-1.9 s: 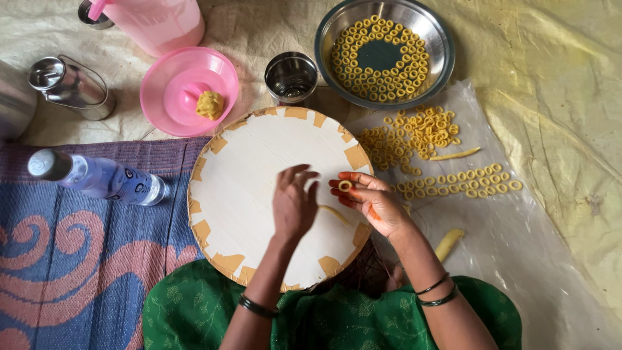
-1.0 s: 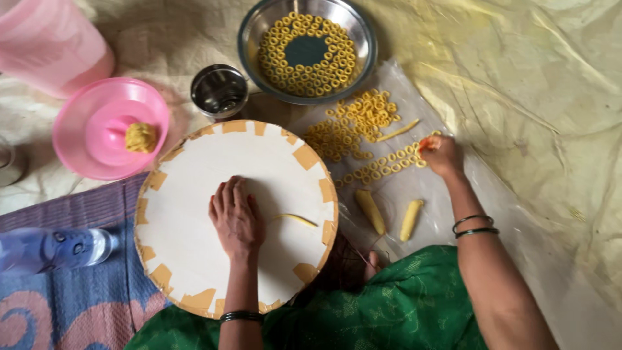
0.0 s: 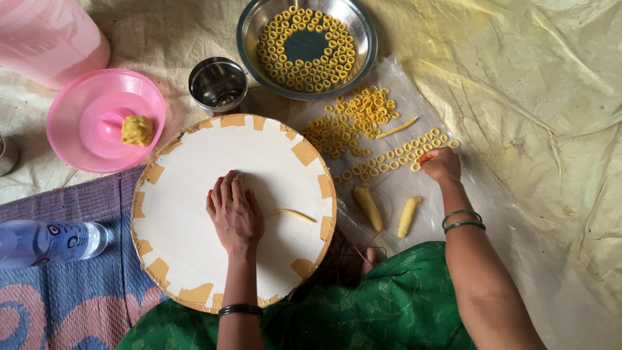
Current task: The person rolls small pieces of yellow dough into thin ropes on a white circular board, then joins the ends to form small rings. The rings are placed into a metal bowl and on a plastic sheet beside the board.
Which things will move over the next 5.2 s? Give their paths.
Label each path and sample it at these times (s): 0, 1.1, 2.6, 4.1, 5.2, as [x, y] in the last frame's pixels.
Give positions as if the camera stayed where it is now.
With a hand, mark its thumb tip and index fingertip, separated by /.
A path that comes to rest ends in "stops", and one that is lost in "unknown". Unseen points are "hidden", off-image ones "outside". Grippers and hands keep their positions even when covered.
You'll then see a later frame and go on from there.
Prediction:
small thin yellow dough piece: [295, 214] [295, 214] [285, 199] [294, 204] [278, 200]
left hand: [249, 190]/[240, 174] [245, 189]/[236, 175] [274, 209]/[280, 198] [281, 222]/[284, 211] [281, 208]/[283, 207]
right hand: [421, 164]/[420, 160] [319, 196]/[320, 188] [297, 209]/[289, 203] [301, 212]/[293, 212] [296, 207]/[290, 202]

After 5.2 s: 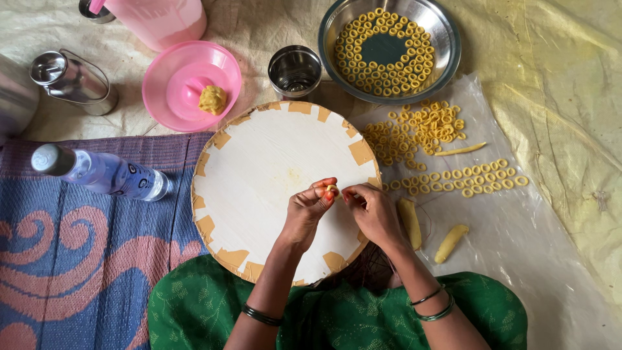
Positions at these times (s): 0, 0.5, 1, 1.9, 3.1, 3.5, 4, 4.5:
left hand: [334, 197]/[336, 195] [335, 197]/[334, 194] [325, 186]/[335, 190] [320, 185]/[335, 183] [331, 187]/[336, 188] [335, 192]/[336, 186] [328, 185]/[336, 185] [328, 184]/[336, 183]

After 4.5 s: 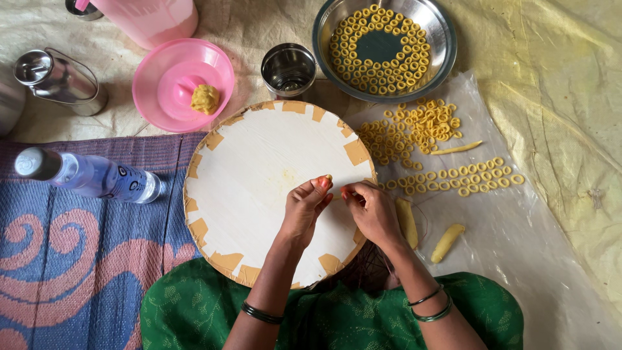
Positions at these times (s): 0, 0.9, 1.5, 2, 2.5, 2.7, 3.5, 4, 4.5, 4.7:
small thin yellow dough piece: [328, 179] [372, 177] [475, 171] [453, 187] [448, 187] stops
long yellow dough rope: [457, 149] [457, 149] [457, 149] [457, 149] [457, 149] [457, 149] [404, 143] [331, 189] [328, 185] [321, 168]
left hand: [324, 181]/[332, 181] [305, 176]/[290, 151] [299, 173]/[284, 150] [297, 173]/[283, 151] [297, 173]/[284, 151] [297, 175]/[283, 151] [290, 174]/[282, 153] [284, 171]/[281, 156] [369, 201]/[341, 167] [351, 149]/[321, 121]
right hand: [346, 195]/[344, 191] [368, 177]/[366, 169] [473, 173]/[473, 165] [452, 189]/[456, 184] [461, 169]/[460, 166] [453, 156]/[454, 147] [414, 140]/[424, 126] [359, 188]/[361, 173] [378, 175]/[376, 167] [377, 172]/[375, 164]

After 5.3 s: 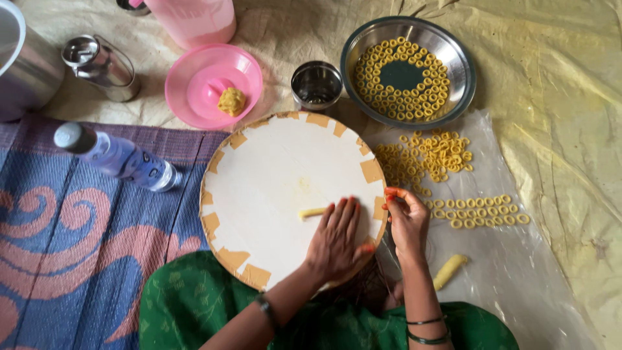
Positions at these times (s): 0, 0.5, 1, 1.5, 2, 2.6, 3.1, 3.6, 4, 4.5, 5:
long yellow dough rope: [338, 208] [333, 198] [331, 191] [324, 226] [317, 179] [311, 235] [308, 177] [308, 214] [311, 205] [314, 201] [318, 200]
left hand: [374, 247]/[355, 203] [367, 204]/[343, 168] [368, 192]/[347, 154] [345, 245]/[326, 204] [327, 140]/[303, 111] [332, 276]/[314, 224] [321, 147]/[293, 117] [335, 241]/[327, 195] [360, 205]/[336, 169] [366, 209]/[348, 167] [370, 207]/[354, 168]
right hand: [388, 198]/[386, 191] [388, 197]/[385, 189] [384, 195]/[379, 189] [399, 188]/[362, 187] [401, 185]/[369, 184] [399, 183]/[367, 182] [398, 181]/[367, 182] [402, 183]/[371, 182] [408, 185]/[376, 182] [414, 183]/[381, 181] [412, 183]/[381, 182]

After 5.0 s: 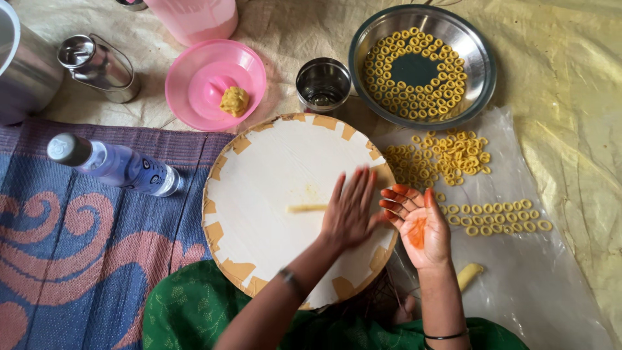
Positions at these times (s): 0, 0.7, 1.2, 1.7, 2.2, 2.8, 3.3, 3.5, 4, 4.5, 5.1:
long yellow dough rope: [330, 207] [324, 227] [327, 172] [323, 230] [322, 166] [327, 208] [324, 178] [321, 208] [323, 182] [316, 179] [320, 164]
left hand: [386, 214]/[369, 172] [336, 253]/[315, 204] [338, 134]/[309, 102] [333, 261]/[313, 210] [333, 127]/[304, 95] [345, 213]/[317, 176] [351, 155]/[331, 119] [351, 224]/[337, 179] [370, 163]/[342, 129] [284, 137]/[247, 113] [331, 141]/[307, 107]

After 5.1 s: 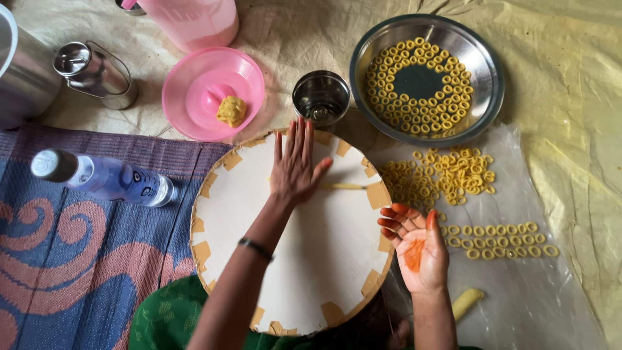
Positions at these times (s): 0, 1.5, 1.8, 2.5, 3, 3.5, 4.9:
long yellow dough rope: [318, 185] [314, 220] [319, 194] [319, 219] [311, 202] [311, 205] [302, 209]
left hand: [331, 159]/[306, 123] [366, 218]/[340, 175] [372, 155]/[348, 116] [379, 213]/[356, 170] [307, 197]/[279, 165] [294, 206]/[260, 180] [294, 209]/[266, 184]
right hand: [436, 215]/[397, 209] [434, 217]/[393, 211] [434, 217]/[394, 211] [434, 219]/[395, 212] [435, 216]/[396, 211] [402, 225]/[377, 220] [347, 234]/[353, 235]

